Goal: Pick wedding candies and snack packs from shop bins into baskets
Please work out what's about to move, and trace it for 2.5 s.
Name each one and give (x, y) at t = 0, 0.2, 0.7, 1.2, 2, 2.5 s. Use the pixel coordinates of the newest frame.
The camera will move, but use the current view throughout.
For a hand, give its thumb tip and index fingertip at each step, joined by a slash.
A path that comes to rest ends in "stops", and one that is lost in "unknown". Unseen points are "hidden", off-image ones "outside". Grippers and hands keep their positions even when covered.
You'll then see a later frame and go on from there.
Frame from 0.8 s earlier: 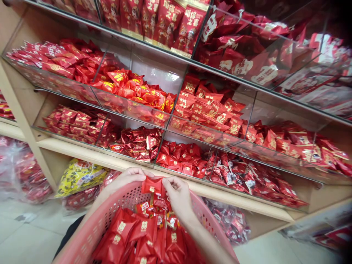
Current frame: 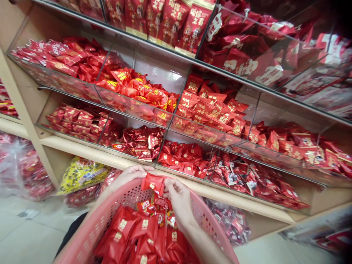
small red candy packet with gold emblem: (153, 183) (154, 182) (161, 183) (145, 191) (152, 184) (152, 193)
right hand: (166, 179)/(164, 188) (162, 185)/(161, 188) (170, 179)/(168, 183) (152, 176)/(152, 182) (159, 191)/(160, 200) (163, 194)/(167, 201)

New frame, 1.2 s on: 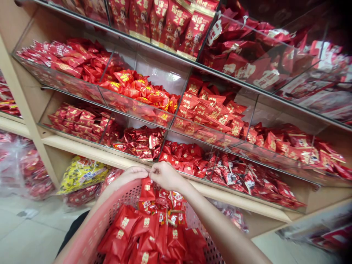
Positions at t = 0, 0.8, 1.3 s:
small red candy packet with gold emblem: (147, 189) (154, 182) (154, 192)
right hand: (153, 175)/(153, 181) (160, 189)/(161, 198) (165, 193)/(168, 199)

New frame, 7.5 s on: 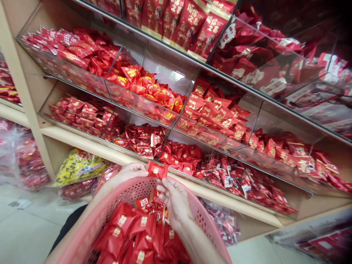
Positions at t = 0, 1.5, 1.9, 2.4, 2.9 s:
small red candy packet with gold emblem: (157, 170) (157, 181) (158, 180) (168, 179) (148, 184)
left hand: (150, 173)/(142, 176) (148, 174)/(147, 174) (149, 173)/(146, 175) (148, 172)/(148, 173) (147, 173)/(148, 178)
right hand: (162, 177)/(164, 181) (164, 172)/(162, 178) (166, 172)/(163, 176) (179, 172)/(177, 176) (149, 169)/(150, 174)

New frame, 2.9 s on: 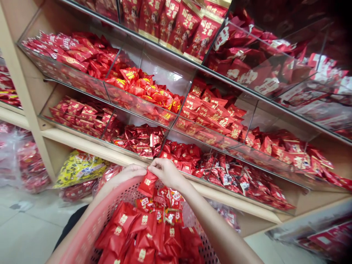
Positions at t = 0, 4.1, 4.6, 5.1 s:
small red candy packet with gold emblem: hidden hidden (188, 165) (158, 186)
right hand: (148, 169)/(150, 173) (185, 166)/(190, 161) (188, 162)/(196, 160) (158, 188)/(168, 178)

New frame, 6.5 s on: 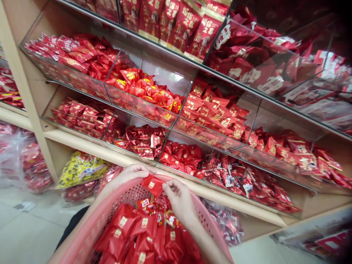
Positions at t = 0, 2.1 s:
small red candy packet with gold emblem: (153, 184) (159, 174)

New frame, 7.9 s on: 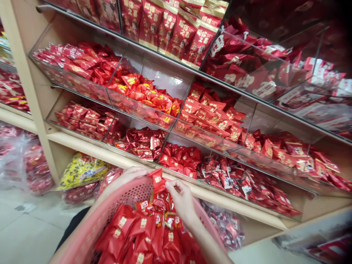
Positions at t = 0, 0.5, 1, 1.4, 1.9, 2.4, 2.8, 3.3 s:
pink perforated plastic basket: (143, 226) (143, 229) (141, 232) (143, 230) (143, 230) (143, 230) (143, 231) (140, 245)
small red candy packet with gold emblem: (158, 180) (152, 187) (151, 188) (156, 177) (156, 177) (156, 181) (157, 181) (181, 196)
right hand: (166, 182)/(166, 190) (160, 177)/(158, 187) (155, 174)/(159, 180) (167, 171)/(166, 177) (168, 172)/(167, 179) (166, 172)/(164, 177) (169, 174)/(166, 179) (194, 190)/(191, 194)

